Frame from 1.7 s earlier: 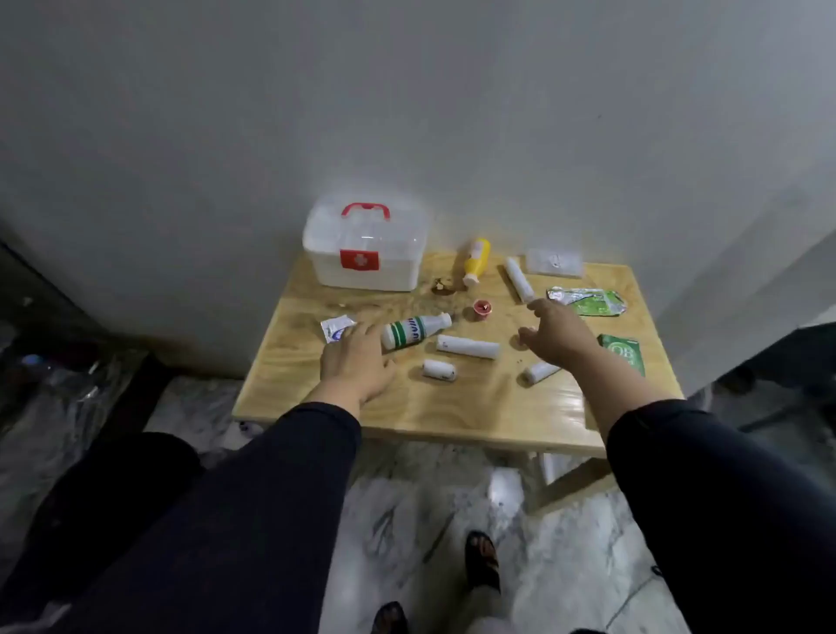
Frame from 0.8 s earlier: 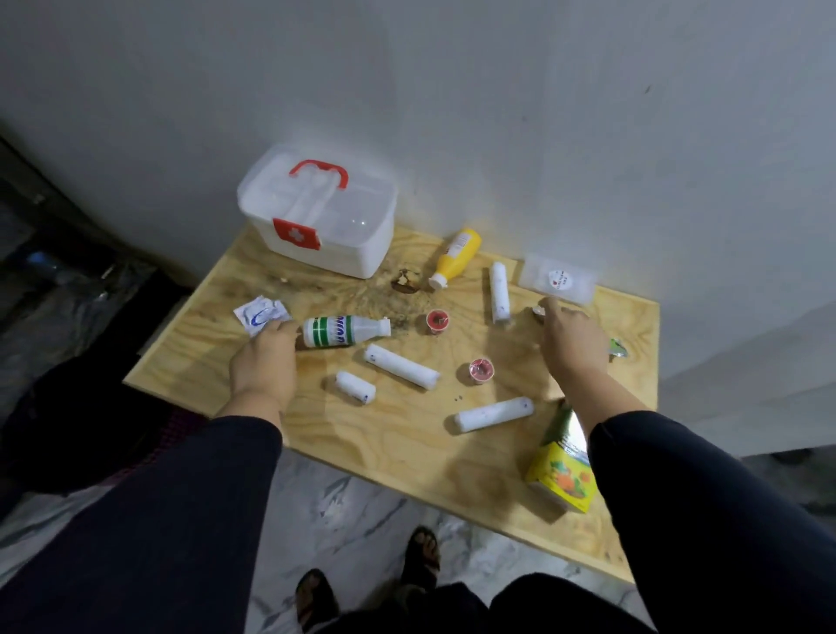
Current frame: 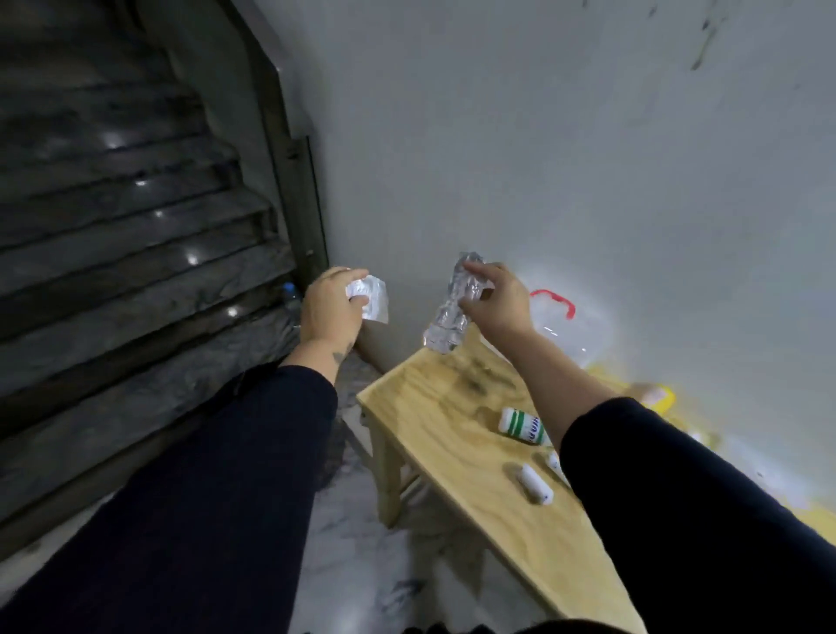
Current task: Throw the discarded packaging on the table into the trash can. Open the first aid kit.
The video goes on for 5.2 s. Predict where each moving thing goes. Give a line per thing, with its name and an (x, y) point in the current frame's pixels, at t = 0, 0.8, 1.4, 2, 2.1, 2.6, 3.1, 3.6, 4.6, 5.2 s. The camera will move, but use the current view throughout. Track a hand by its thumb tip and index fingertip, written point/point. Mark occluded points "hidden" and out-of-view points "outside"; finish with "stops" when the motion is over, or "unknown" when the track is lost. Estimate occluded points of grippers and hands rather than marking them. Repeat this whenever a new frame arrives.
white and blue wrapper: (370, 297) (232, 359) hidden hidden hidden hidden hidden hidden hidden hidden
green and silver foil wrapper: (453, 306) (260, 342) (272, 405) hidden hidden hidden hidden hidden hidden hidden
first aid kit's clear lid with red handle: (555, 320) (555, 320) (555, 320) (555, 320) (555, 320) (555, 320) (555, 320) (552, 318) (574, 290) (586, 277)
left hand: (356, 298)/(360, 273) (222, 356)/(222, 344) (257, 409)/(254, 400) (265, 335)/(275, 323) (288, 320)/(300, 308) (454, 312)/(477, 290) (503, 320)/(534, 291) (503, 312)/(536, 291) (539, 255)/(564, 240) (546, 229)/(572, 224)
right hand: (466, 303)/(463, 268) (278, 344)/(273, 326) (279, 405)/(281, 394) (288, 338)/(294, 325) (308, 320)/(315, 305) (494, 327)/(507, 304) (522, 355)/(539, 324) (517, 357)/(541, 327) (564, 336)/(621, 320) (549, 350)/(599, 349)

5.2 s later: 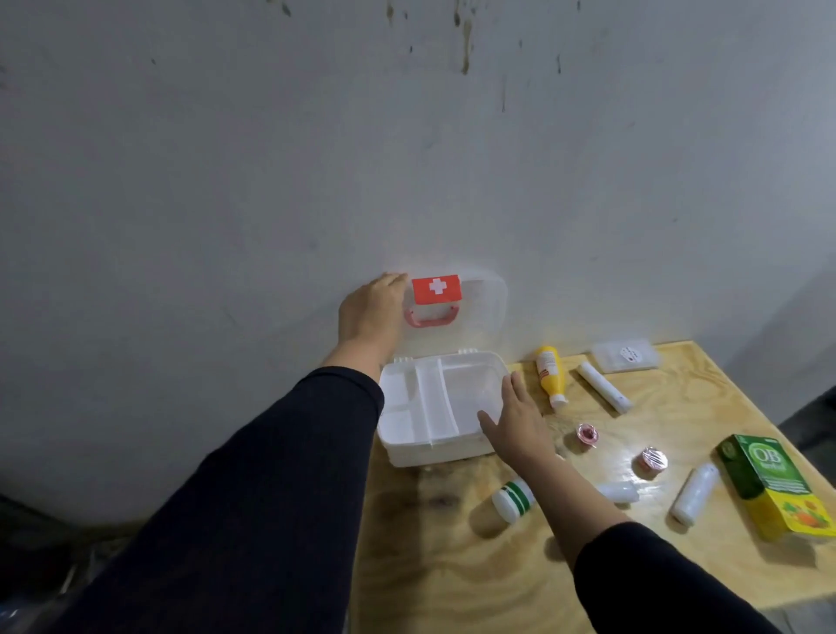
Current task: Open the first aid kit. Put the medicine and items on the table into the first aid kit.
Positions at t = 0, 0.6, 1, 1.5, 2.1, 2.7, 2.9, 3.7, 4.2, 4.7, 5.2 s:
green and yellow medicine box: (773, 488) (773, 488) (773, 488) (785, 480) (645, 360) (475, 386) (464, 396) (460, 407) stops
clear bottle with round label: (624, 356) (624, 356) (624, 356) (624, 356) (624, 356) (624, 356) (624, 356) (624, 356) (624, 356) (627, 359) (614, 337)
left hand: (385, 297)/(401, 273) (583, 419)/(575, 375) (726, 501)/(712, 447) (746, 487)/(726, 443) (613, 399)/(592, 356) (466, 419)/(419, 384) (465, 424)/(427, 391) (514, 359)/(484, 339) (630, 352)/(604, 339) (625, 378)/(601, 362) (607, 350)/(577, 333)
right hand: (480, 408)/(510, 369) (605, 460)/(627, 429) (779, 531)/(807, 511) (802, 528)/(818, 506) (681, 389)/(677, 355) (497, 385)/(484, 364) (485, 399)/(464, 380) (548, 348)/(514, 338) (668, 354)/(644, 340) (652, 374)/(649, 363) (641, 354)/(628, 332)

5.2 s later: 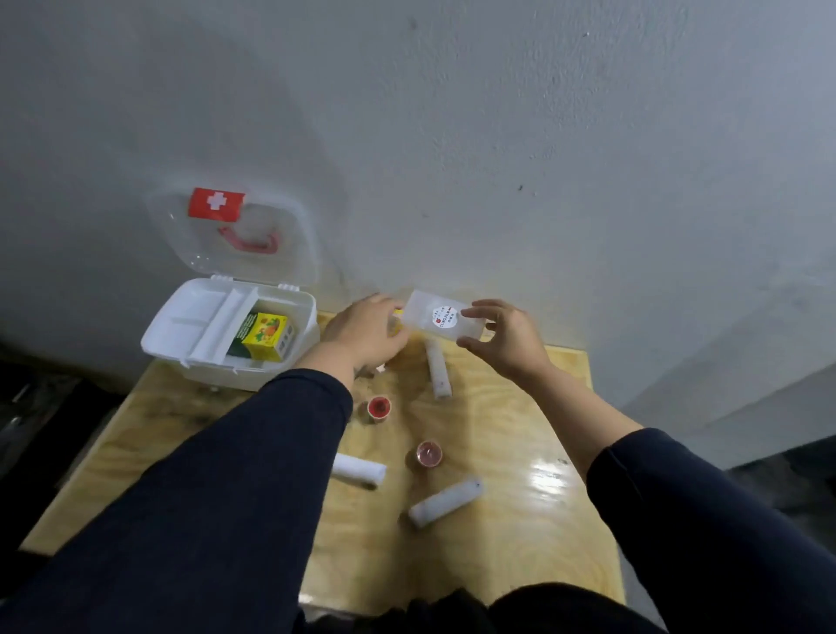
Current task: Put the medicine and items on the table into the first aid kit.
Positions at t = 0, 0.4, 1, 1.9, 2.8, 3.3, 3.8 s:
clear bottle with round label: (441, 316) (322, 299) (261, 321) stops
white bottle with green stripes: (274, 437) (274, 437) (274, 437) (274, 437) (311, 318) (269, 303) (273, 327)
left hand: (411, 326)/(402, 301) (277, 322)/(263, 291) (231, 353)/(217, 302) stops
right hand: (457, 343)/(461, 316) (337, 318)/(339, 288) (264, 339)/(269, 312) (328, 426)/(314, 403) (338, 292)/(335, 267) (284, 283)/(278, 265) (270, 309)/(283, 290)

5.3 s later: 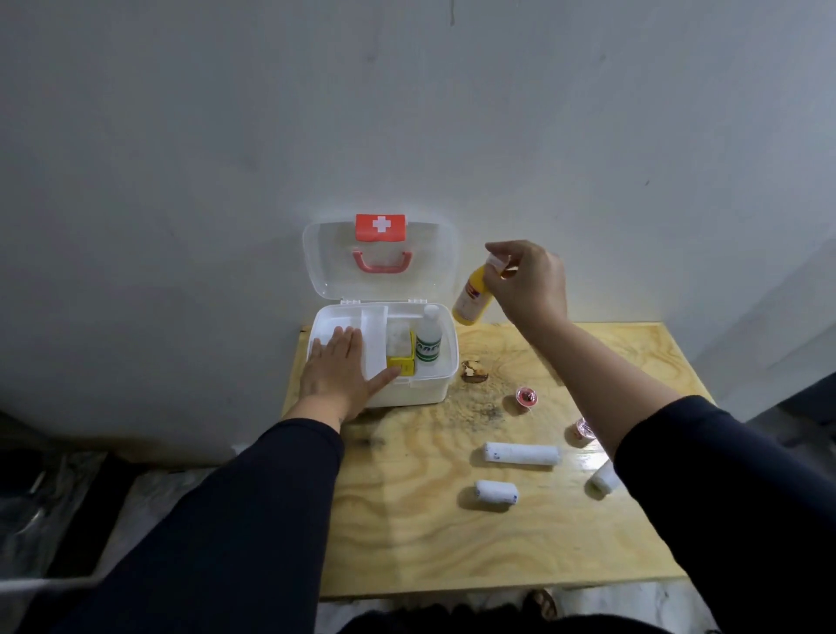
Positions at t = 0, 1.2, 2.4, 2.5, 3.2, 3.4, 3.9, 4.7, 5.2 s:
yellow bottle with white cap: (477, 293) (433, 350) stops
long white bandage roll: (607, 477) hidden (632, 384) (614, 365) (575, 315) (570, 287) (435, 286) (409, 333) (397, 356)
long white bandage roll: (556, 353) (556, 353) (556, 353) (556, 353) (548, 318) (538, 286) (417, 279) (400, 331) (390, 359)
left hand: (395, 366)/(354, 324) (451, 319)/(437, 289) (540, 369)/(532, 341) (537, 360)/(526, 332) (537, 340)/(519, 315) (525, 313)/(506, 286) (402, 346)/(368, 311) (372, 372)/(351, 338) (372, 374)/(350, 339)
right hand: (494, 268)/(488, 247) (504, 331)/(505, 317) (613, 363)/(601, 362) (590, 345)/(582, 345) (553, 325)/(545, 302) (541, 297)/(535, 270) (417, 291)/(412, 253) (407, 359)/(410, 332) (476, 496)/(487, 461)

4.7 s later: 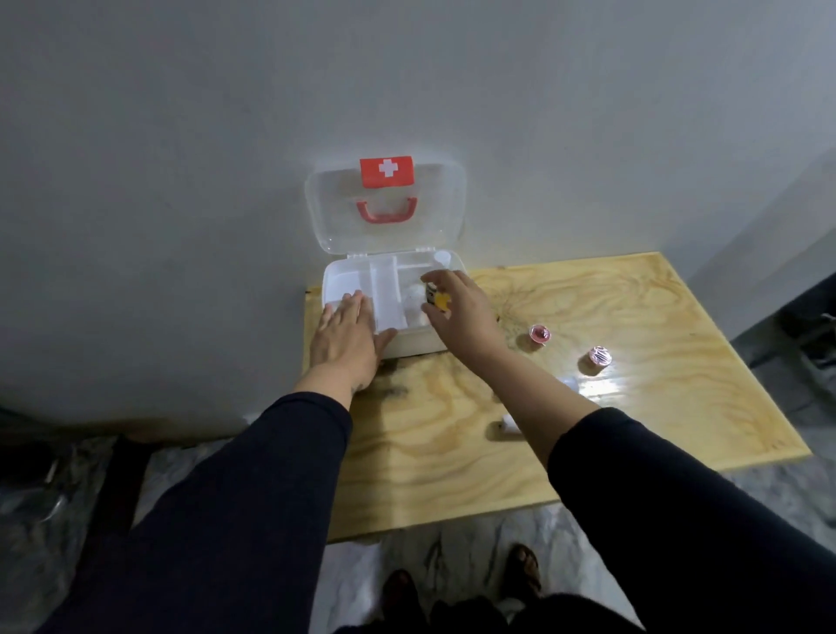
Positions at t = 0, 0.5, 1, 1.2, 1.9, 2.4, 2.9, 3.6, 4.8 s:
long white bandage roll: (422, 279) (412, 306) stops
long white bandage roll: (415, 280) (407, 309) stops
long white bandage roll: (570, 384) (570, 384) (570, 384) (518, 397) (435, 263) (376, 255) (380, 272) (386, 297) (386, 297)
short white bandage roll: (511, 424) (511, 424) (511, 424) (509, 414) (438, 323) (386, 255) (353, 313) hidden (350, 321)
small red foil-topped cup: (538, 335) (538, 335) (538, 335) (538, 335) (538, 335) (538, 335) (538, 335) (538, 335) (530, 314)
left hand: (391, 323)/(363, 292) (390, 325)/(361, 293) (389, 325)/(362, 293) (389, 325)/(360, 292) (371, 321)/(323, 279) (371, 324)/(326, 284) (373, 324)/(322, 283) (512, 289)/(503, 265) (522, 341)/(503, 323)
right hand: (426, 305)/(425, 278) (503, 428)/(510, 396) (495, 430)/(499, 388) (503, 426)/(498, 399) (419, 264)/(428, 254) (364, 247)/(379, 244) (350, 307)/(348, 289) (540, 288)/(539, 272) (542, 309)/(527, 305)

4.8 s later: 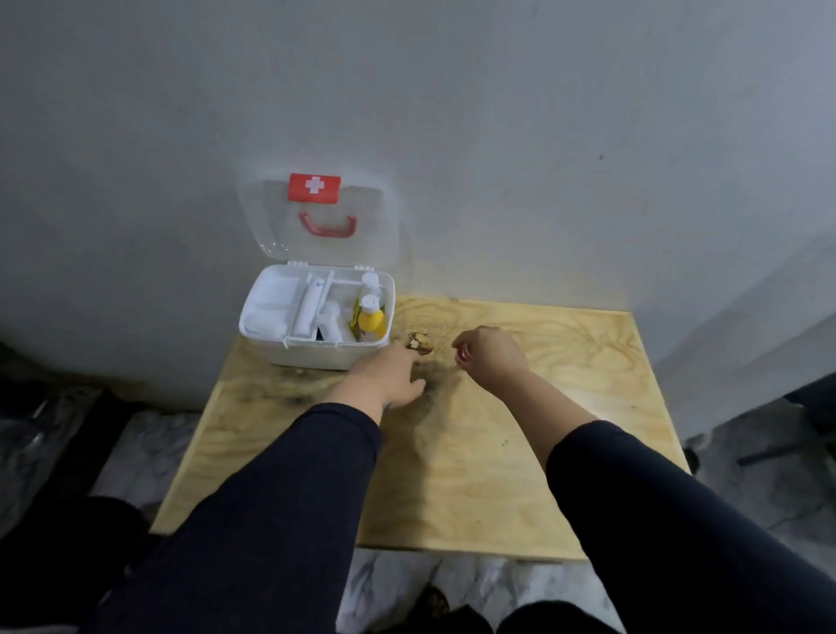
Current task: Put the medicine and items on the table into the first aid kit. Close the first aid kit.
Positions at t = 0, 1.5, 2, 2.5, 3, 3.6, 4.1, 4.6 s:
first aid kit's clear lid with red handle: (323, 222) (323, 222) (323, 222) (323, 222) (317, 218) (311, 287) (313, 302) (327, 285)
small red foil-topped cup: hidden (261, 267) (268, 282) (269, 289) (267, 288) hidden hidden hidden
small red foil-topped cup: (464, 353) (270, 281) (271, 280) (280, 279) stops
left hand: (426, 378)/(421, 356) (275, 340)/(276, 277) (279, 341)/(283, 287) (281, 342)/(278, 288) (260, 194)/(244, 174) (262, 317)/(244, 263) (288, 334)/(281, 280) (304, 313)/(304, 262)
right hand: (462, 350)/(453, 343) (270, 275)/(270, 257) (282, 290)/(280, 272) (280, 290)/(285, 269) (332, 214)/(338, 166) (334, 343)/(326, 302) (305, 348)/(322, 304) (325, 322)/(335, 274)

